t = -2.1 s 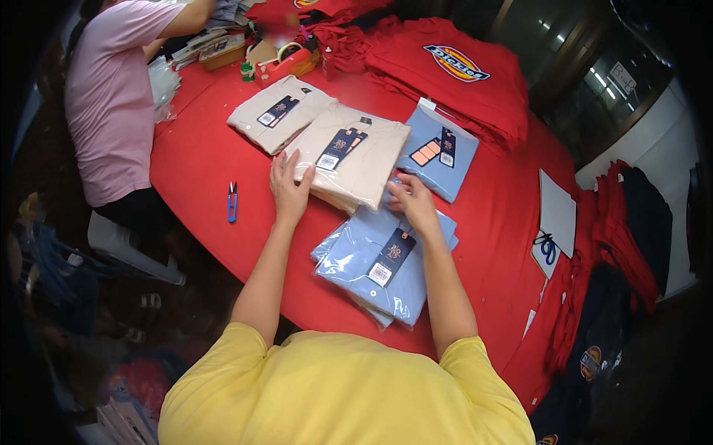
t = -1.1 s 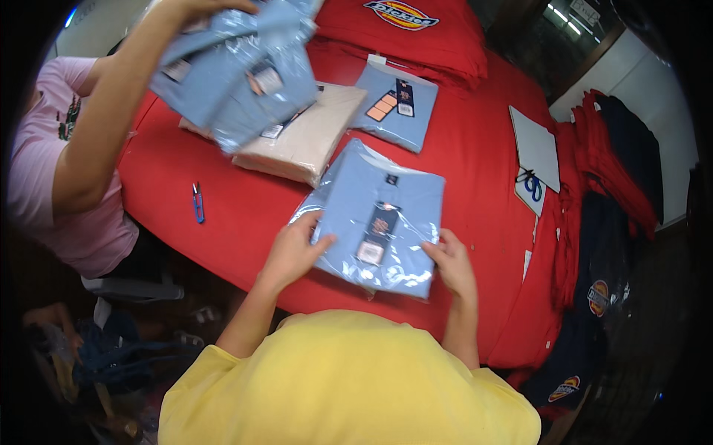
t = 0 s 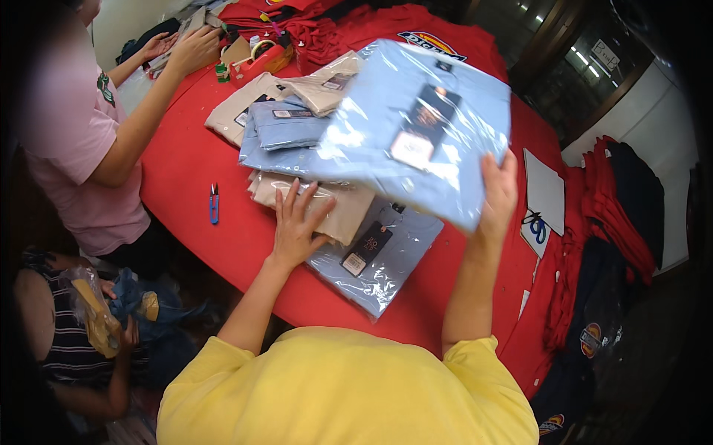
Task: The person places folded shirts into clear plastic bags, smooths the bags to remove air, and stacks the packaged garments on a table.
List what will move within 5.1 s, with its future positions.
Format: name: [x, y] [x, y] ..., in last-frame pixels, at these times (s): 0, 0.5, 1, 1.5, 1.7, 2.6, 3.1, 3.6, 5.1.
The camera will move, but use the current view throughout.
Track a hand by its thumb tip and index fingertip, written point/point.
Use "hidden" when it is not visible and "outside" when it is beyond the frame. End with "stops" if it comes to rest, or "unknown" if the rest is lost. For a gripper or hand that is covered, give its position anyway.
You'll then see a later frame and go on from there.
bagged light blue shirt with dark tag: [421, 131] [308, 115] stops
bagged light blue shirt with dark tag: [377, 251] [377, 251] [362, 252] [375, 265] [381, 270] [298, 89] [233, 98] stops
bagged light blue shirt with orange stickers: [419, 138] [419, 138] [419, 138] [419, 138] [419, 138] [419, 138] [415, 142] [496, 208] [327, 88]
stack of bagged beige shirts: [315, 198] [317, 174] stops
left hand: [326, 236]/[329, 197] [303, 199]/[302, 154] [329, 256]/[312, 240] [339, 294]/[344, 263] [335, 305]/[338, 267] [275, 97]/[261, 64] [302, 135]/[285, 109] [292, 129]/[278, 107] [335, 157]/[345, 136]
right hand: [479, 154]/[484, 139] [402, 182]/[404, 173] [415, 258]/[420, 250] [431, 284]/[449, 249] [432, 300]/[454, 264] [426, 227]/[429, 212] [431, 155]/[434, 156] [529, 216]/[531, 202] [422, 139]/[423, 140]

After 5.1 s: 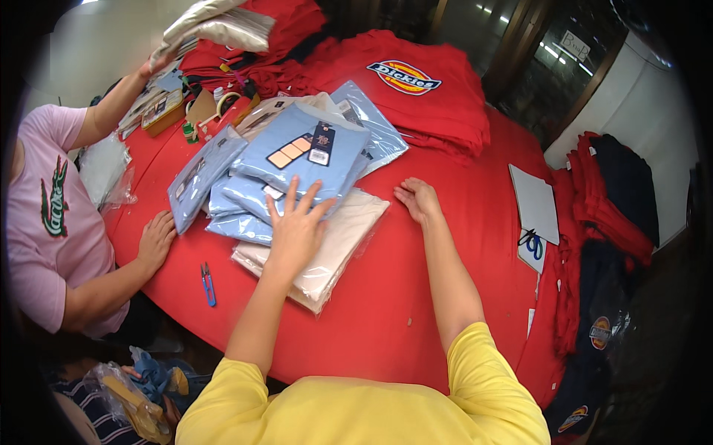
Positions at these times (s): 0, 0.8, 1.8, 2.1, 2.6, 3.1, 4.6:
bagged light blue shirt with orange stickers: [303, 154] [293, 172] stops
bagged light blue shirt with orange stickers: [371, 125] [447, 122] [438, 251] [420, 311] [417, 307] [418, 309] [395, 172]
left hand: [323, 224]/[329, 200] [296, 228]/[295, 210] [375, 271]/[349, 201] [384, 337]/[390, 294] [396, 347]/[399, 308] [399, 347]/[407, 313] [367, 243]/[337, 185]
right hand: [406, 180]/[406, 178] [487, 110]/[485, 103] [443, 184]/[427, 174] [434, 258]/[434, 251] [439, 282]/[439, 279] [428, 287]/[433, 279] [514, 329]/[513, 290]

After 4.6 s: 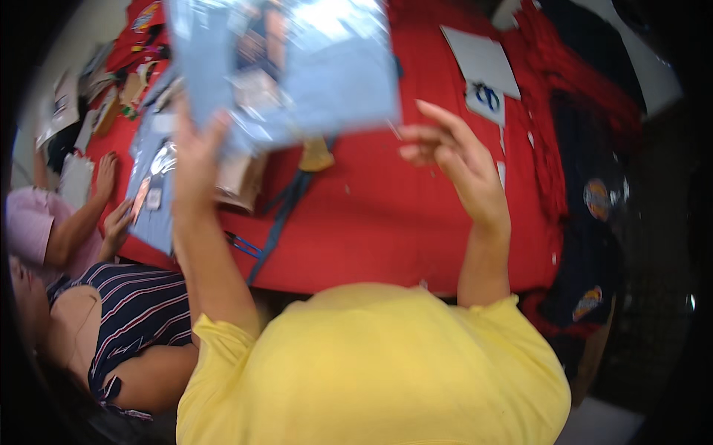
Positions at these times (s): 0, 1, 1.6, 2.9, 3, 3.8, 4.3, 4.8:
blue thread snips: [243, 245] [243, 245] [243, 245] [243, 245] [243, 245] [243, 245] [285, 231] [304, 186]
left hand: [226, 112]/[205, 83] [348, 258]/[348, 236] [350, 254]/[349, 234] [318, 250]/[303, 238] [317, 250]/[302, 238] [314, 251]/[301, 238] [271, 237]/[253, 233] [260, 203]/[261, 191]
right hand: [434, 158]/[424, 116] [384, 271]/[386, 237] [449, 316]/[442, 314] [421, 127]/[414, 129] [419, 129]/[412, 130] [413, 135]/[408, 135] stops

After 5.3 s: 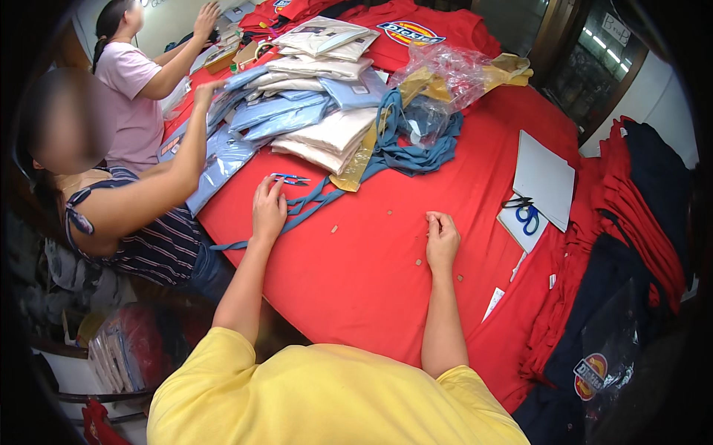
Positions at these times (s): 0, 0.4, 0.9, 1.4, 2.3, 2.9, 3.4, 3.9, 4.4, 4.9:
left hand: [286, 195]/[285, 180] [312, 197]/[298, 177] [357, 256]/[357, 233] stops

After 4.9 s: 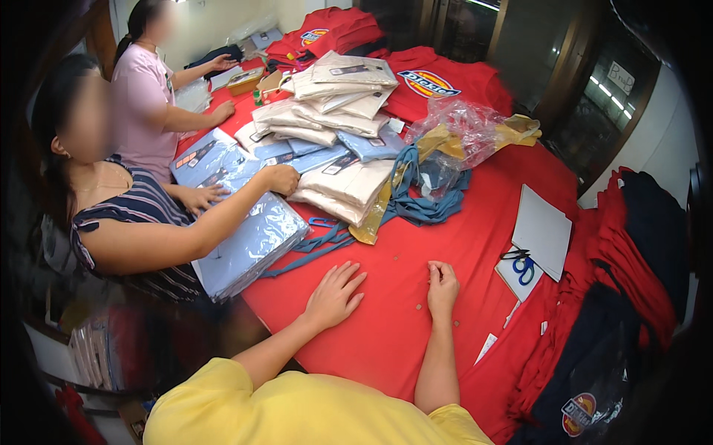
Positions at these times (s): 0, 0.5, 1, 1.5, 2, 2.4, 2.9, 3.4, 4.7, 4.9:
bagged light blue shirt with dark tag: hidden hidden [368, 303] [364, 303] [384, 275] [386, 283] stops
left hand: [361, 296]/[365, 274] [360, 296]/[363, 274] [357, 340]/[360, 333] [368, 336]/[381, 327] [336, 285]/[336, 262] [304, 275]/[314, 264] [317, 284]/[317, 266] [323, 292]/[322, 271] [335, 300]/[335, 271] [335, 300]/[335, 271]
right hand: [434, 267]/[431, 265] [434, 268]/[430, 266] [433, 268]/[431, 266] [442, 263]/[429, 266] [451, 265]/[460, 252] [463, 269]/[466, 261] stops

